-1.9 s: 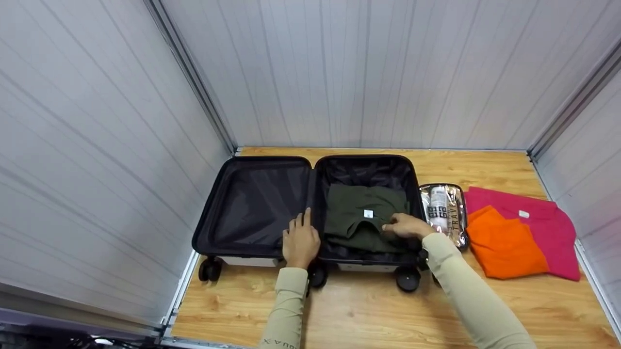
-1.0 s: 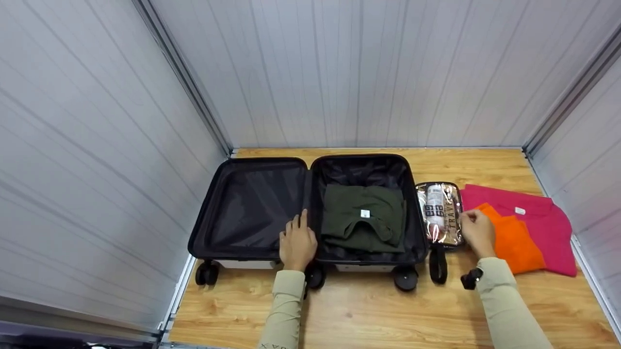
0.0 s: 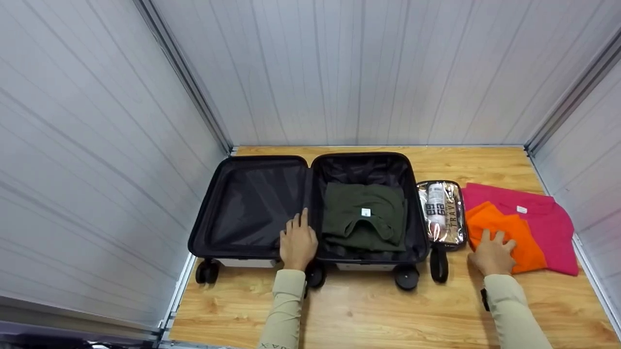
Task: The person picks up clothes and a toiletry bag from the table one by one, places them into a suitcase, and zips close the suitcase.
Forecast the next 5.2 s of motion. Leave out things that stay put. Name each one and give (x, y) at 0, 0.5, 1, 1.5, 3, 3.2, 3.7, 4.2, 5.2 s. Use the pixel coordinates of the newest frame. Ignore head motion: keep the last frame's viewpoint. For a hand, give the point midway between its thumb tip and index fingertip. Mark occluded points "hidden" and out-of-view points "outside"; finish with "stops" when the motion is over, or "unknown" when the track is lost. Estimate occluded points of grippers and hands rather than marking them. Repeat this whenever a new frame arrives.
orange folded shirt: (504, 238) (505, 236) (505, 236) (506, 235) (507, 232) (507, 232) (508, 231) (508, 231) (513, 226)
right hand: (476, 242) (476, 239) (481, 236) (488, 237) (504, 234) (504, 234) (507, 234) (510, 233) (523, 228)

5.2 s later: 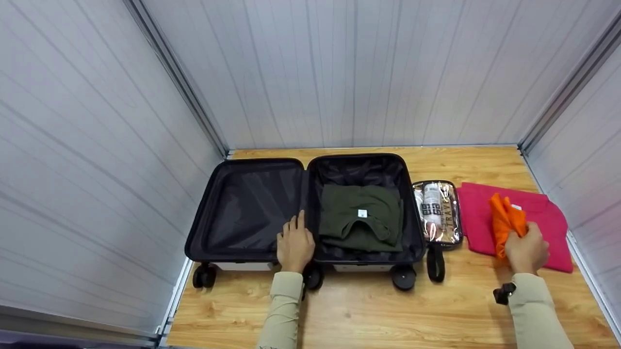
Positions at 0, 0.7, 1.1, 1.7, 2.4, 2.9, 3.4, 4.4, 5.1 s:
orange folded shirt: (507, 224) (509, 220) (505, 219) (499, 216) (496, 212) (493, 209) (491, 206) (482, 198) (474, 195)
right hand: (517, 226) (524, 221) (521, 219) (515, 216) (511, 210) (510, 208) (507, 205) (498, 197) (492, 193)

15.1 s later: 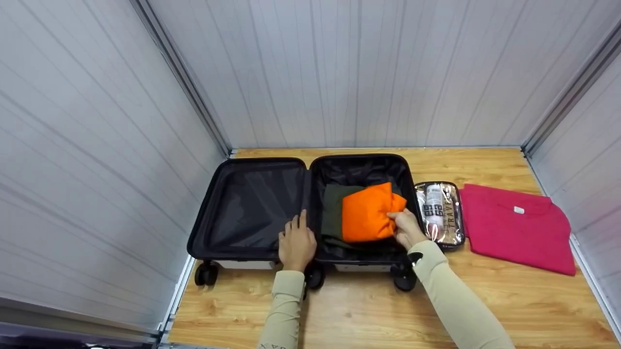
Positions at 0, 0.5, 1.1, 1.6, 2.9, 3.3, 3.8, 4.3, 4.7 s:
right hand: (385, 209) (385, 209) (391, 212) (396, 214) (441, 207) (464, 220) (473, 231) stops

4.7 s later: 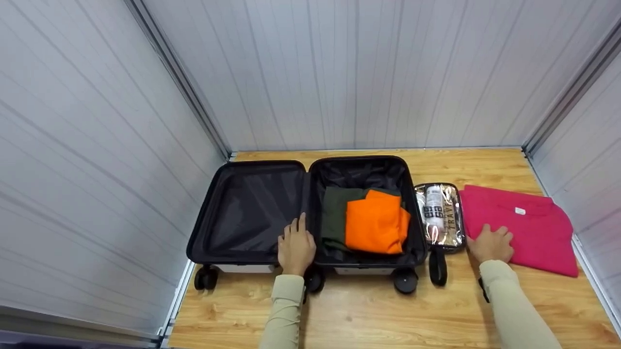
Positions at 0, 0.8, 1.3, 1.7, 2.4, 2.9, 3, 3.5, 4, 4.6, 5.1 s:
pink folded shirt: (520, 229) (521, 229) (521, 231) (526, 232) (531, 233) (531, 233) (531, 233) (532, 234) (531, 234) (531, 234) hidden
right hand: (473, 231) (485, 228) (492, 234) (499, 237) (508, 240) (511, 242) (511, 242) (511, 241) (508, 245) (514, 243) unknown

